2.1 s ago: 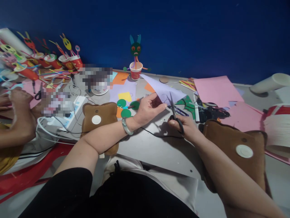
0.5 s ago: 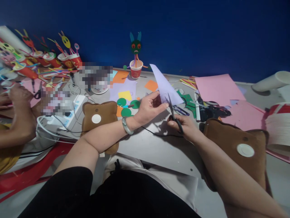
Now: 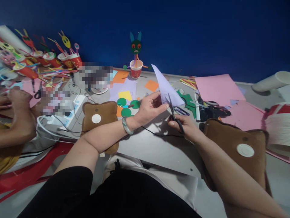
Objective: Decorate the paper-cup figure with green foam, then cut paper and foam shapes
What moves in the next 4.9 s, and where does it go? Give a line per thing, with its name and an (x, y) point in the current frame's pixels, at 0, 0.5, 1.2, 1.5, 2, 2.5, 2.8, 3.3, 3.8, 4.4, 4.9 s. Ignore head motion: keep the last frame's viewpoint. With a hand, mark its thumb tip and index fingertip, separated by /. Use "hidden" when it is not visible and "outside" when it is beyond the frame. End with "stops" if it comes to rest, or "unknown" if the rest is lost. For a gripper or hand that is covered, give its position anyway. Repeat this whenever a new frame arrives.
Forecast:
large lavender paper sheet: (167, 90) (168, 91) (169, 91) (170, 92) (170, 93) (170, 94) stops
left hand: (174, 104)/(169, 98) (173, 104)/(169, 97) (172, 105)/(170, 96) (170, 104)/(170, 93) (169, 104)/(169, 91) (169, 104)/(168, 91) (170, 105)/(170, 91) (169, 106)/(168, 91) (170, 106)/(169, 90) (170, 105)/(168, 90) (175, 107)/(166, 91)

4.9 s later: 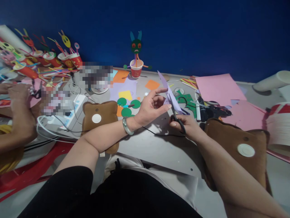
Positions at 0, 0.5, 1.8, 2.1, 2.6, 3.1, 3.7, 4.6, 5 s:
black-handled scissors: (174, 113) (174, 113) (176, 118) (177, 120) (176, 118) (173, 116) stops
large lavender paper sheet: (171, 96) (167, 93) (166, 99) (167, 101) (169, 101) (170, 97) (175, 95) (178, 93) (180, 93)
left hand: (175, 106)/(167, 91) (175, 104)/(165, 104) (171, 96)/(160, 101) (172, 97)/(160, 101) stops
right hand: (166, 123)/(173, 126) (164, 121)/(172, 126) (177, 132)/(181, 133) (176, 133)/(181, 133) (173, 132)/(180, 132) (173, 128)/(177, 133) (173, 127)/(174, 134) (174, 127)/(176, 134) (175, 127)/(178, 134)

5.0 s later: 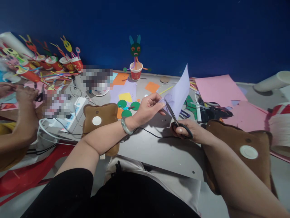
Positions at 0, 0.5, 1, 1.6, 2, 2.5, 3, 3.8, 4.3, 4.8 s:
large lavender paper sheet: (179, 95) (176, 96) (173, 101) (182, 99) (181, 99) (176, 99) (183, 100) (185, 101) (185, 102) (184, 103)
left hand: (171, 101)/(159, 104) (171, 101)/(159, 104) (174, 104)/(161, 106) (176, 105)/(161, 107) (175, 105)/(161, 106) (177, 107)/(163, 108) (178, 110)/(163, 110) (177, 109)/(162, 110) stops
right hand: (175, 129)/(178, 136) (174, 129)/(180, 135) (177, 130)/(183, 134) (178, 130)/(185, 134) (177, 130)/(184, 133) (176, 131)/(182, 133) (174, 132)/(180, 132) stops

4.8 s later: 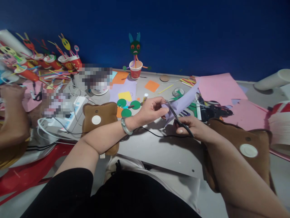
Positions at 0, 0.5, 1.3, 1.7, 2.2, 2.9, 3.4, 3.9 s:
large lavender paper sheet: (184, 102) (184, 102) (189, 105) (189, 105) (190, 107) (191, 107) (178, 106) (180, 106)

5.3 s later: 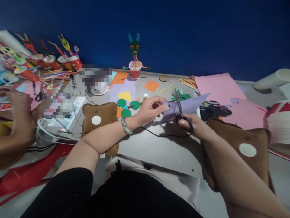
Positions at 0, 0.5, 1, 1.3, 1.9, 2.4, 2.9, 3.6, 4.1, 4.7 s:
black-handled scissors: (181, 112) (201, 109) (196, 109) (196, 109) (177, 113) (174, 114) stops
large lavender paper sheet: (186, 106) (172, 103) stops
small lavender paper circle: (166, 105) (173, 115) (174, 117) (174, 116) (170, 103) stops
left hand: (173, 105)/(163, 108) (182, 120)/(167, 119) (176, 106)/(170, 118) (184, 120)/(170, 118) (177, 102)/(166, 107) (176, 104)/(166, 109) stops
right hand: (175, 121)/(181, 126) (175, 117)/(180, 116) (171, 116)/(181, 120) (171, 115)/(180, 120) (169, 123)/(170, 122) (167, 124)/(168, 125) (164, 124)/(170, 126) stops

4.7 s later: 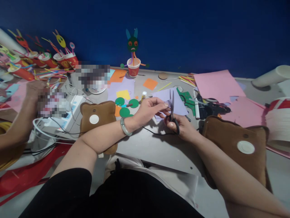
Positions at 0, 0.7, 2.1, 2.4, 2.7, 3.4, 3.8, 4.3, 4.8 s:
black-handled scissors: (172, 112) (172, 112) (172, 112) (172, 112) (172, 113) (171, 112) (171, 112) (175, 113) (173, 122)
small lavender paper circle: (168, 103) (168, 103) (167, 102) (166, 102) (166, 102) (165, 101) (164, 101) (163, 99) hidden
left hand: (175, 102)/(165, 108) (174, 102)/(165, 107) (173, 100)/(162, 105) (173, 100)/(162, 104) (172, 99)/(161, 103) (170, 98)/(161, 102) (170, 98)/(161, 102) (168, 96)/(159, 100) (146, 116)/(145, 118)
right hand: (163, 123)/(170, 125) (162, 122)/(170, 125) (163, 123)/(171, 126) (163, 123)/(170, 126) (164, 123)/(170, 126) (163, 124)/(170, 126) (165, 123)/(171, 126) (166, 122)/(171, 125) (167, 138)/(173, 130)

